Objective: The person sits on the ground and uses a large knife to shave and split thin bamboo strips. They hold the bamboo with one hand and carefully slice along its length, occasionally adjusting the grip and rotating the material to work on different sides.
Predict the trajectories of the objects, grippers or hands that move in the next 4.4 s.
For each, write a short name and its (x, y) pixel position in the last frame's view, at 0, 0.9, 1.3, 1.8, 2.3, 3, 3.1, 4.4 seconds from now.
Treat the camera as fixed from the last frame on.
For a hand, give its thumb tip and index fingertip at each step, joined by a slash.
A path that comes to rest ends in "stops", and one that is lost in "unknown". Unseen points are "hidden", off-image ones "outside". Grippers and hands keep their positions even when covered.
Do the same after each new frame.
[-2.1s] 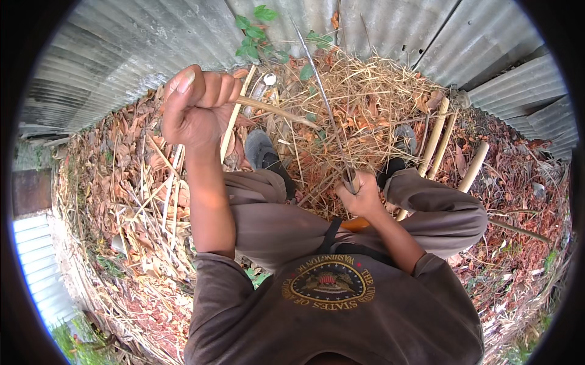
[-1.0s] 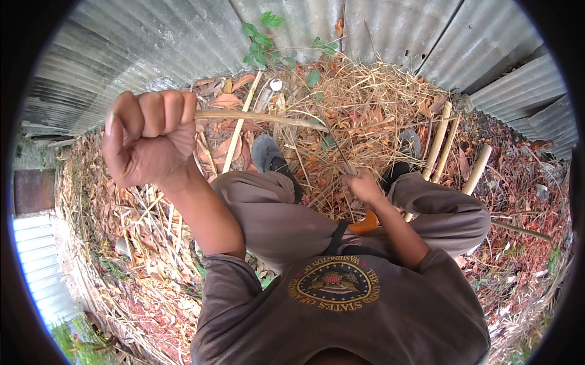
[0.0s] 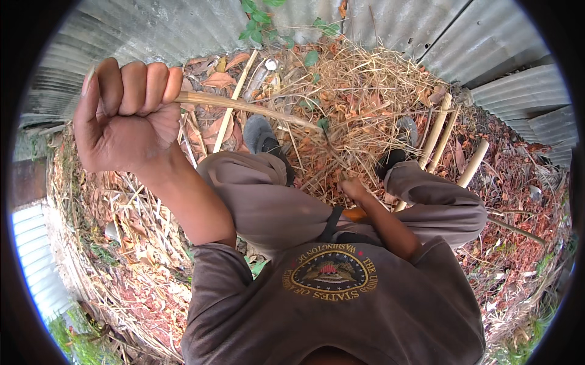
thin bamboo strip: (238, 105) (237, 100) (254, 106) (253, 128) (252, 119) (299, 109) (303, 106) (271, 108)
large knife with wooden handle: (333, 153) (348, 131) (322, 128) (289, 152) (235, 116) (301, 115) (304, 115) (278, 135)
left hand: (86, 84)/(104, 114) (108, 37)/(135, 70) (130, 34)/(164, 77) (109, 77)/(144, 104) (108, 84)/(140, 104) (180, 26)/(227, 74) (184, 19)/(231, 74) (126, 74)/(170, 109)
right hand: (339, 179)/(343, 184) (358, 199)/(362, 203) (330, 224)/(342, 227) (280, 210)/(288, 218) (267, 197)/(275, 204) (318, 163)/(321, 164) (318, 162)/(321, 162) (302, 189)/(306, 193)

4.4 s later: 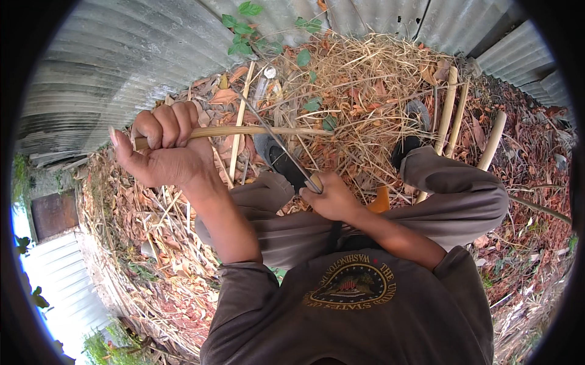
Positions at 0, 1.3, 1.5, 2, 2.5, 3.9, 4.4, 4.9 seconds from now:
thin bamboo strip: (238, 130) (254, 117) (250, 115) (249, 119) (248, 110) (252, 123) (258, 126) (255, 112)
large knife with wooden handle: (279, 143) (311, 152) (323, 154) (251, 131) (306, 146) (247, 126) (291, 122) (275, 142)
left hand: (112, 137)/(154, 152) (127, 108)/(155, 133) (127, 102)/(152, 127) (128, 115)/(153, 140) (122, 107)/(157, 124) (121, 136)/(166, 146) (127, 144)/(173, 151) (134, 105)/(170, 119)
right hand: (310, 193)/(315, 196) (327, 192)/(331, 196) (326, 184)/(330, 190) (301, 186)/(303, 188) (315, 178)/(318, 182) (293, 175)/(299, 181) (302, 169)/(304, 174) (318, 190)/(319, 190)

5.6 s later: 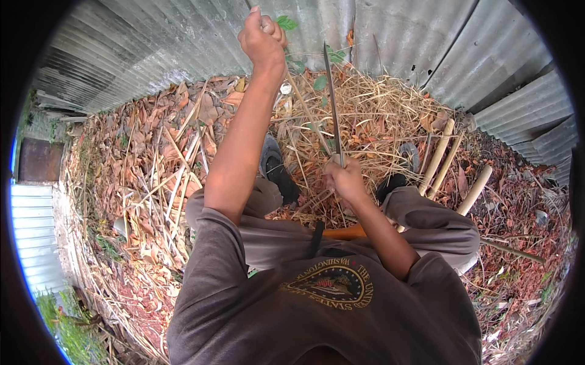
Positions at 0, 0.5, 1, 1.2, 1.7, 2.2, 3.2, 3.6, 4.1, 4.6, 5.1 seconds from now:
thin bamboo strip: (300, 99) (298, 102) (284, 107) (290, 105) (294, 106) (294, 103) (282, 150) (278, 147) (267, 146) (268, 143) (272, 143)
large knife with wooden handle: (333, 108) (351, 115) (321, 134) (389, 61) (410, 66) (375, 84) (301, 162) (297, 170) (299, 162) (261, 153) (309, 161)
left hand: (251, 4)/(262, 30) (262, 7)/(271, 34) (245, 23)/(253, 51) (251, 20)/(258, 48) (258, 23)/(272, 44) (263, 26)/(264, 50) (211, 167)/(219, 164) (194, 169)/(205, 162) (183, 150)/(196, 154) (189, 143)/(200, 149) (196, 120)/(215, 133)
right hand: (327, 167)/(330, 168) (347, 171)/(349, 172) (320, 180)/(324, 181) (335, 157)/(338, 160) (333, 153)/(336, 159) (326, 163)/(329, 168) (308, 192)/(310, 194) (305, 203)/(307, 205) (307, 199)/(307, 200) (296, 207)/(299, 207) (324, 198)/(330, 192)

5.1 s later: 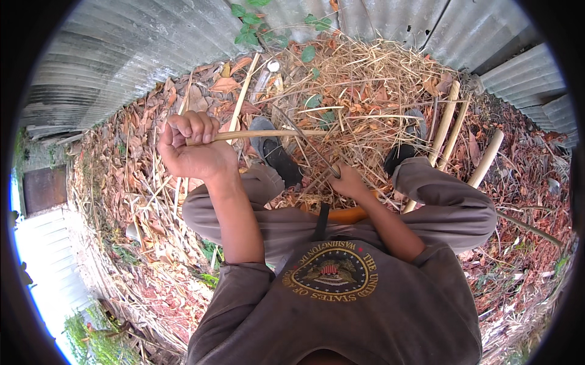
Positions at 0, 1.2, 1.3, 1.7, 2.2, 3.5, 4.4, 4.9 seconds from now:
thin bamboo strip: (251, 134) (246, 130) (246, 147) (257, 160) (256, 154) (281, 167) (315, 213) (173, 162)
large knife with wooden handle: (306, 140) (346, 132) (336, 101) (311, 149) (282, 144) (293, 142) (344, 144) (345, 112)
left hand: (162, 127)/(186, 135) (182, 101)/(191, 127) (176, 146)/(191, 163) (197, 188)/(206, 199) (199, 177)/(208, 187) (254, 228)/(247, 221) (324, 293)/(300, 296) (25, 161)/(54, 190)
right hand: (327, 177)/(333, 171) (344, 162)/(349, 165) (345, 151)/(352, 154) (323, 178)/(328, 177) (315, 179)/(320, 177) (312, 169)/(316, 161) (349, 167)/(358, 165) (355, 147)/(360, 150)

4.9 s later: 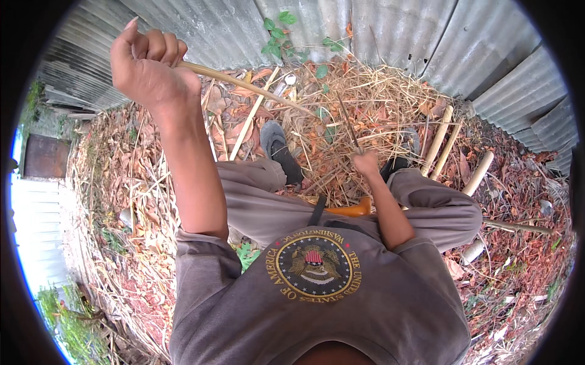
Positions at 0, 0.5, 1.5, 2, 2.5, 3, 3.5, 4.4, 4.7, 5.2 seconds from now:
thin bamboo strip: (238, 82) (273, 59) (275, 75) (276, 77) (280, 72) (282, 81) (293, 73) (274, 86) (273, 99) (277, 120)
large knife with wooden handle: (348, 123) (353, 115) (299, 106) (293, 95) (331, 146) (295, 93) (292, 92) (307, 131) (312, 138) (329, 143)
left hand: (130, 30)/(136, 66) (220, 10)/(242, 27) (201, 47)/(224, 63) (202, 48)/(228, 66) (211, 51)/(238, 70) (220, 57)/(239, 76) (236, 50)/(256, 73) (200, 71)/(220, 90) (205, 101)/(224, 113) (228, 140)/(237, 148)
right hand: (354, 154)/(358, 159) (356, 148)/(358, 154) (293, 131)/(298, 135) (291, 131)/(298, 133) (330, 167)/(336, 172) (291, 127)/(294, 135) (292, 127)/(293, 127) (312, 155)/(316, 156) (317, 165)/(322, 164) (322, 165)/(326, 163)

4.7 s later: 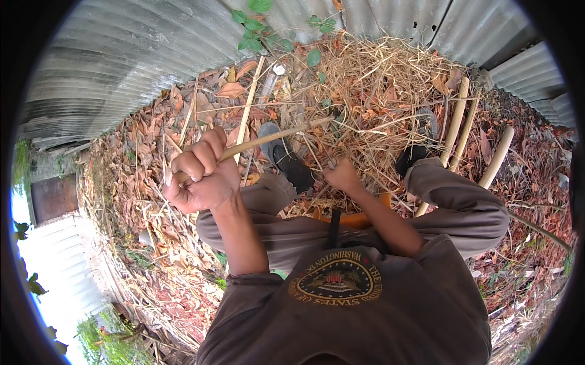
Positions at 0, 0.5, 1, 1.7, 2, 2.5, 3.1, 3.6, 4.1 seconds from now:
thin bamboo strip: (253, 142) (264, 183) (269, 171) (261, 159) (248, 154) (249, 146) (251, 148) (260, 154) (258, 151)
large knife with wooden handle: (316, 141) (336, 143) (319, 138) (260, 146) (301, 132) (345, 143) (264, 157) (286, 138) (244, 133)
left hand: (167, 181)/(198, 179) (210, 234)/(226, 219) (213, 188)/(233, 193) (191, 200)/(212, 198) (171, 180)/(197, 183) (173, 168)/(198, 172) (171, 168)/(197, 175) (182, 172)/(207, 179) (178, 172)/(201, 177)
right hand: (327, 172)/(332, 168) (332, 171)/(336, 166) (319, 167)/(324, 166) (293, 187)/(294, 181) (315, 176)/(321, 175) (345, 175)/(349, 175) (292, 196)/(296, 193) (299, 184)/(305, 182) (292, 185)/(298, 177)

